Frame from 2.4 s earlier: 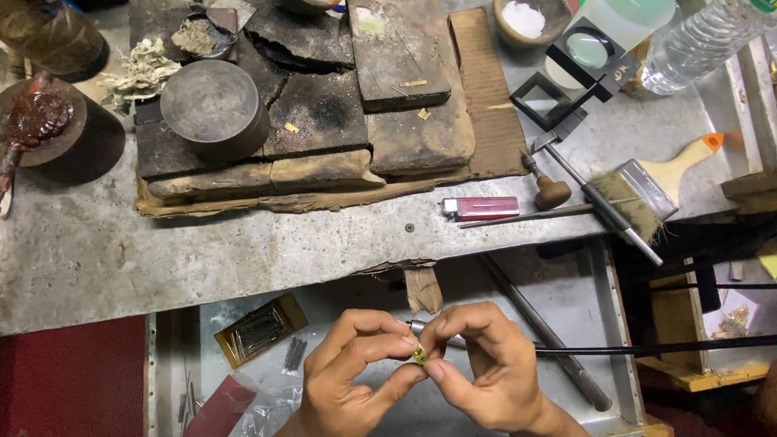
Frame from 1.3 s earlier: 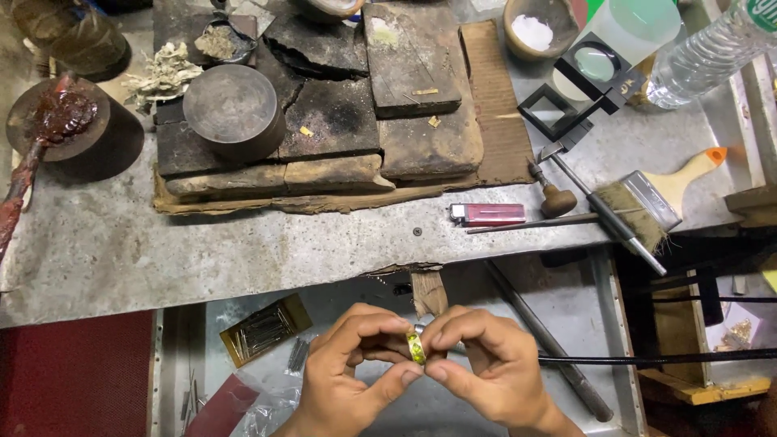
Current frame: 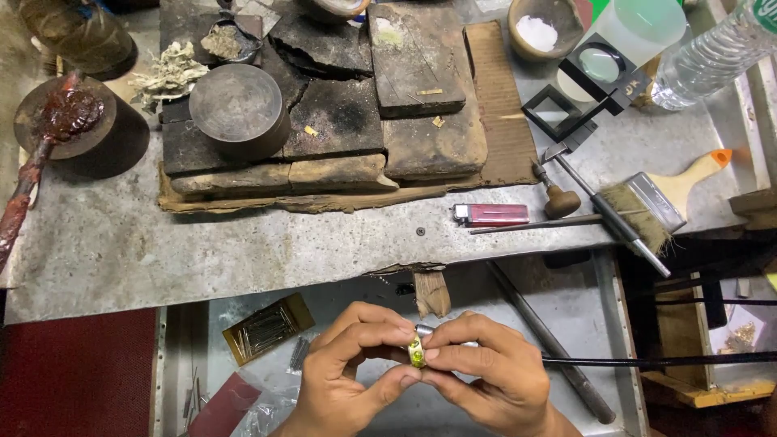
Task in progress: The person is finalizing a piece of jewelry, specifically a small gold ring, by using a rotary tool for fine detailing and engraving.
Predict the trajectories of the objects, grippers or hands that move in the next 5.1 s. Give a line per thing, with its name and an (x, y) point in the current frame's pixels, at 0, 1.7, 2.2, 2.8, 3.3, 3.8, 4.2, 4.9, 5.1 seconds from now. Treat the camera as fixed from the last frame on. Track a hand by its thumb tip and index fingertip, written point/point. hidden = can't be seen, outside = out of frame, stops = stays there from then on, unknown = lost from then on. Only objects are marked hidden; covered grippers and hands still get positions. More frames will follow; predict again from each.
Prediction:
gold ring: (415, 352) (393, 387) (395, 389) (430, 379) (441, 381) (441, 387) (440, 387) (439, 394) (438, 396)
left hand: (416, 370)/(411, 334) (399, 407)/(392, 369) (403, 409)/(394, 371) (426, 386)/(431, 359) (434, 392)/(435, 373) (437, 399)/(435, 381) (433, 397)/(434, 380) (433, 405)/(431, 384) (434, 406)/(432, 385)

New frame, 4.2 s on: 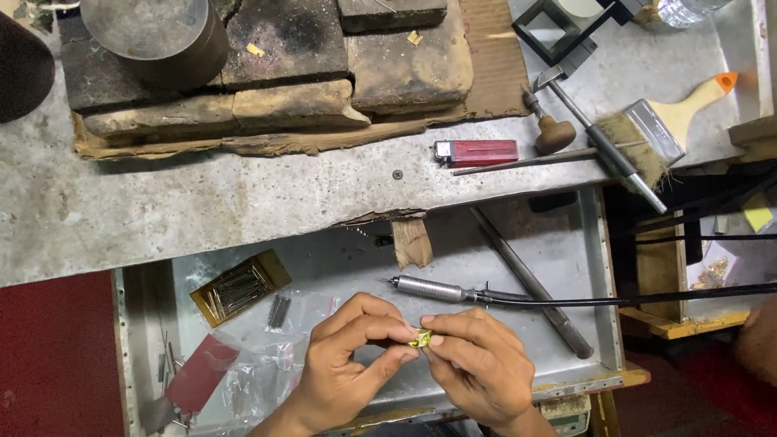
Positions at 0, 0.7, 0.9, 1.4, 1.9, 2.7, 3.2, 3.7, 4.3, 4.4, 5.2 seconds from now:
gold ring: (420, 339) (419, 345) (418, 347) (412, 346) (412, 348) (408, 351) (415, 352) (414, 353) (412, 356) (413, 356) (405, 342)
left hand: (413, 349)/(413, 332) (413, 357)/(411, 336) (414, 357)/(412, 337) (403, 341)/(409, 326) (404, 346)/(411, 330) (403, 361)/(408, 332) (409, 363)/(412, 336) (407, 363)/(412, 342) (406, 365)/(409, 346) (406, 366)/(409, 349) (404, 364)/(404, 323)
right hand: (426, 344)/(434, 341) (424, 349)/(433, 343) (423, 353)/(430, 344) (410, 362)/(427, 355) (411, 366)/(422, 355) (411, 366)/(420, 358) (423, 365)/(418, 346) (419, 358)/(410, 351) (415, 360)/(412, 355) (414, 361)/(413, 355) (411, 351)/(405, 345)

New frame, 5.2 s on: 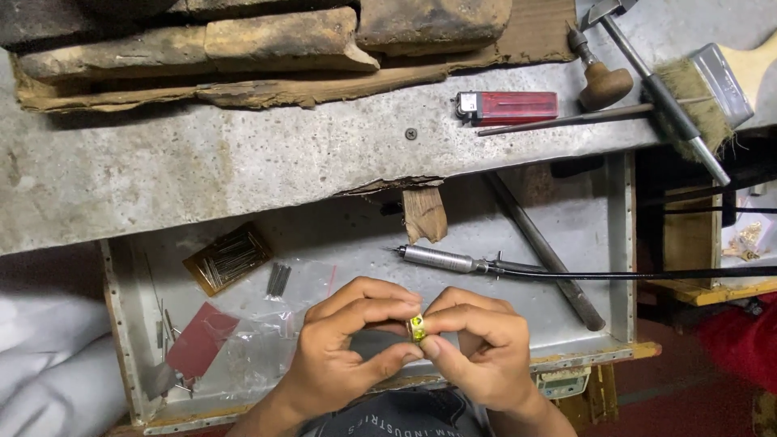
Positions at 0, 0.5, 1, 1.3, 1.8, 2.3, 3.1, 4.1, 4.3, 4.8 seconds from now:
gold ring: (416, 328) (415, 328) (404, 326) (397, 319) (378, 306) (364, 305) (367, 311) (390, 226) stops
silver rotary tool handpiece: (439, 260) (439, 260) (439, 260) (439, 260) (439, 260) (439, 260) (556, 321) (514, 294) (508, 290) (490, 290)
left hand: (416, 354)/(416, 307) (419, 354)/(414, 306) (411, 341)/(407, 299) (399, 331)/(397, 292) (384, 327)/(376, 286) (369, 325)/(363, 285) (359, 326)/(369, 286) (399, 237)/(393, 210) (402, 242)/(394, 208) (397, 234)/(394, 212)
right hand: (423, 338)/(416, 330) (427, 338)/(424, 326) (420, 335)/(416, 314) (411, 320)/(412, 310) (472, 180)/(463, 203) (495, 253)/(499, 239) (581, 303)/(574, 284) (463, 282)/(465, 249) (461, 278)/(463, 253) (449, 280)/(458, 253)

